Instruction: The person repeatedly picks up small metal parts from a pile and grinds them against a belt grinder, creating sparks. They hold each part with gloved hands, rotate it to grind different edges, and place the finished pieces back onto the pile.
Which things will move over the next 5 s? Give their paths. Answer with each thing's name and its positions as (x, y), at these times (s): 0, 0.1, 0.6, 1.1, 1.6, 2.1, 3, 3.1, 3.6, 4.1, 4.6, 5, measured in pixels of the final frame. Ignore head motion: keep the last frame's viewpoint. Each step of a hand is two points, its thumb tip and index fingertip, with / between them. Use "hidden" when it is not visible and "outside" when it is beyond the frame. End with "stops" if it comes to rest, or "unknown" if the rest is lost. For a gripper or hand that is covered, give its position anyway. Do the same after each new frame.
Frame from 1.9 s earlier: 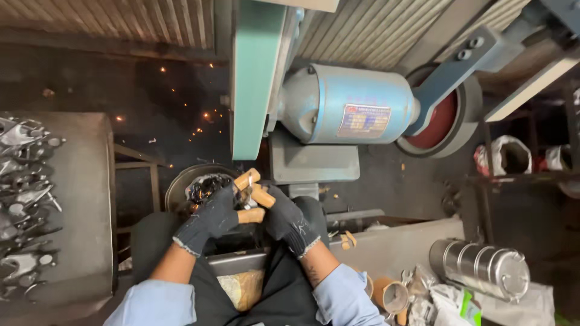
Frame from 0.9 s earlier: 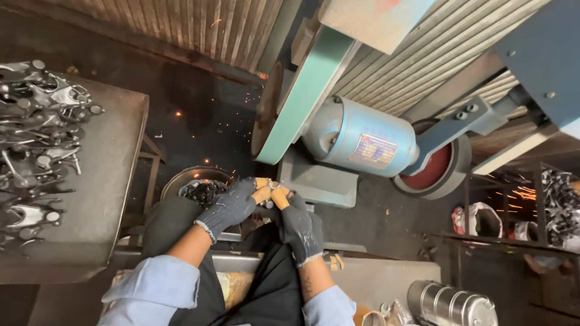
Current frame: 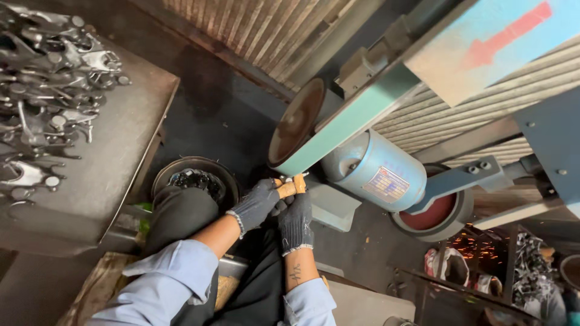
small metal shift fork: (27, 175) (27, 175) (27, 175) (49, 163) (231, 229) (262, 177) (269, 180) (272, 181) (279, 183) (271, 177) (272, 213) (263, 178)
left hand: (293, 189)/(290, 197) (294, 187)/(291, 196) (253, 184)/(242, 173) (54, 181)/(35, 149) (222, 235)/(222, 219) (255, 190)/(248, 181) (264, 180)/(262, 179) (267, 182)/(266, 179) (277, 183)/(275, 182) (270, 176)/(266, 179) (259, 223)/(259, 201) (253, 188)/(252, 180)
right hand: (301, 174)/(289, 182) (302, 176)/(290, 177) (302, 195)/(301, 187) (210, 250)/(216, 226) (247, 222)/(242, 207) (268, 174)/(259, 166) (274, 181)/(271, 189) (277, 182)/(270, 188) (283, 189)/(275, 189) (276, 178)/(271, 176) (275, 209)/(288, 196) (263, 180)/(257, 175)

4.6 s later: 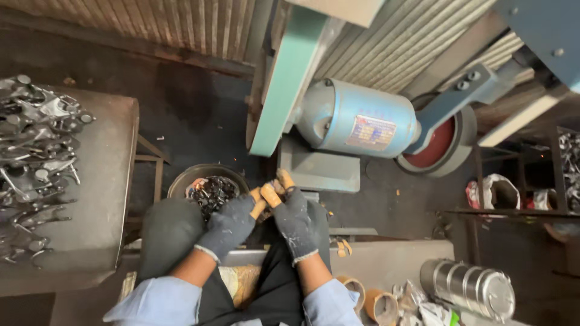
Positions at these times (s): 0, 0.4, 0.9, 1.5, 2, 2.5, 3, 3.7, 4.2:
small metal shift fork: (270, 194) (254, 164) (253, 163) (265, 163) (258, 161) (264, 163) (270, 163) (260, 191) (260, 174)
left hand: (261, 207)/(257, 186) (248, 176)/(246, 169) (247, 175)/(243, 168) (260, 175)/(267, 171) (254, 167)/(254, 161) (262, 173)/(262, 165) (269, 168)/(267, 166) (265, 216)/(255, 189) (266, 175)/(269, 172)
right hand: (269, 189)/(281, 173) (251, 165)/(246, 163) (261, 163)/(247, 160) (259, 166)/(257, 168) (260, 165)/(253, 165) (271, 167)/(270, 172) (275, 164)/(269, 164) (254, 199)/(254, 195) (247, 185)/(247, 171)

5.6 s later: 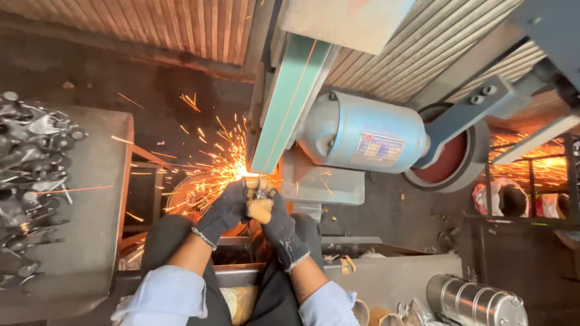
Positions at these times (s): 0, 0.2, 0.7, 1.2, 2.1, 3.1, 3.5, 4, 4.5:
small metal shift fork: (260, 188) (256, 183) (263, 211) (250, 181) (255, 194) hidden hidden hidden hidden
small metal shift fork: hidden hidden hidden hidden hidden (256, 178) (257, 177) (269, 177) (273, 175)
left hand: (264, 188)/(267, 189) (258, 190)/(262, 193) (269, 231)/(274, 206) (248, 182)/(244, 175) (151, 213)/(154, 201) (252, 194)/(253, 190) (248, 187)/(254, 188) (264, 185)/(261, 180) (269, 182)/(267, 180)
right hand: (266, 179)/(264, 175) (250, 192)/(252, 195) (261, 213)/(255, 202) (255, 180)/(251, 185) (283, 194)/(280, 186) (257, 182)/(244, 183) (264, 184)/(255, 186) (275, 182)/(271, 187) (278, 178)/(273, 182)

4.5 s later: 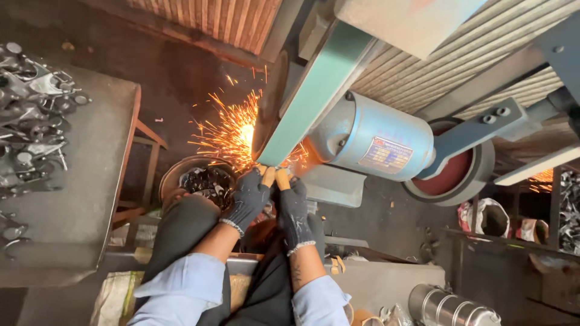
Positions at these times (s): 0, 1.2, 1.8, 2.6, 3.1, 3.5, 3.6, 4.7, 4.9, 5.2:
small metal shift fork: (275, 168) (261, 169) (262, 168) (265, 174) (266, 170) (263, 167) (263, 167) (274, 171) (278, 180) (263, 207)
left hand: (270, 174)/(268, 172) (256, 178)/(247, 174) (246, 183)/(248, 171) (263, 183)/(259, 172) (257, 178)/(261, 172) (258, 171)/(255, 168) (260, 171)/(258, 167) (268, 178)/(265, 173) (267, 190)/(264, 183) (259, 229)/(265, 190)
right hand: (280, 172)/(274, 175) (268, 169)/(257, 165) (258, 176)/(255, 170) (271, 176)/(259, 168) (262, 173)/(259, 172) (265, 172)/(257, 171) (267, 172)/(258, 170) (280, 179)/(273, 175) (280, 192)/(276, 185) (259, 221)/(260, 207)

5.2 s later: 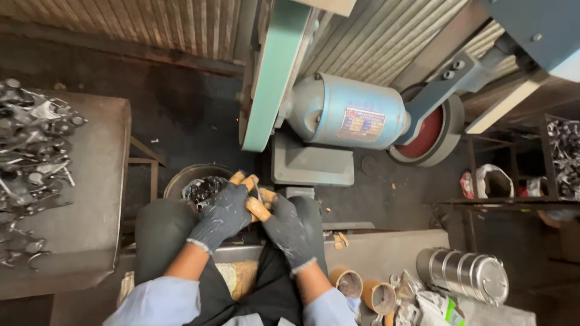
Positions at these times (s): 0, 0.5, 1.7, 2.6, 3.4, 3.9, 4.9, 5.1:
small metal shift fork: (256, 190) (251, 165) (252, 163) (251, 164) (269, 152) hidden hidden hidden
left hand: (257, 212)/(256, 175) (257, 169)/(261, 168) (259, 174)/(260, 171) (246, 173)/(244, 166) (274, 160)/(275, 166) (305, 243)/(290, 224) (320, 267)/(320, 246) (315, 256)/(317, 237)
right hand: (254, 202)/(254, 191) (246, 172)/(242, 165) (246, 175)/(247, 175) (253, 171)/(249, 172) (278, 140)/(268, 145) (340, 184)/(319, 176) (304, 205)/(293, 203) (279, 220)/(266, 217)

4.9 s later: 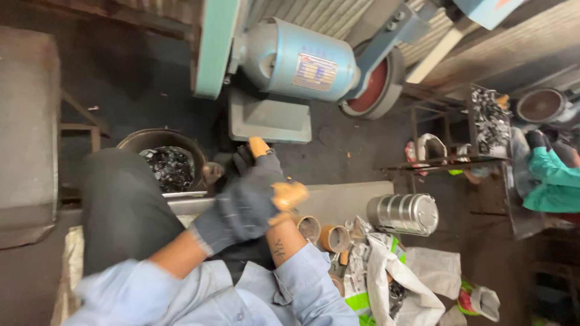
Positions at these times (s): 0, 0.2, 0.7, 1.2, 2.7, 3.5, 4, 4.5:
small metal shift fork: hidden hidden hidden hidden (204, 161) (202, 108) (214, 115) (223, 121)
left hand: (277, 203)/(277, 184) (273, 199)/(275, 181) (260, 222)/(262, 208) (79, 167)/(62, 166) (205, 176)/(192, 161) (194, 118)/(200, 121) (210, 117)/(208, 119) (214, 122)/(220, 119)
right hand: (261, 151)/(251, 150) (236, 164)/(224, 162) (218, 179)/(204, 174) (214, 164)/(209, 152) (208, 146)/(197, 149) (208, 117)/(202, 117) (219, 114)/(218, 120) (227, 128)/(226, 120)

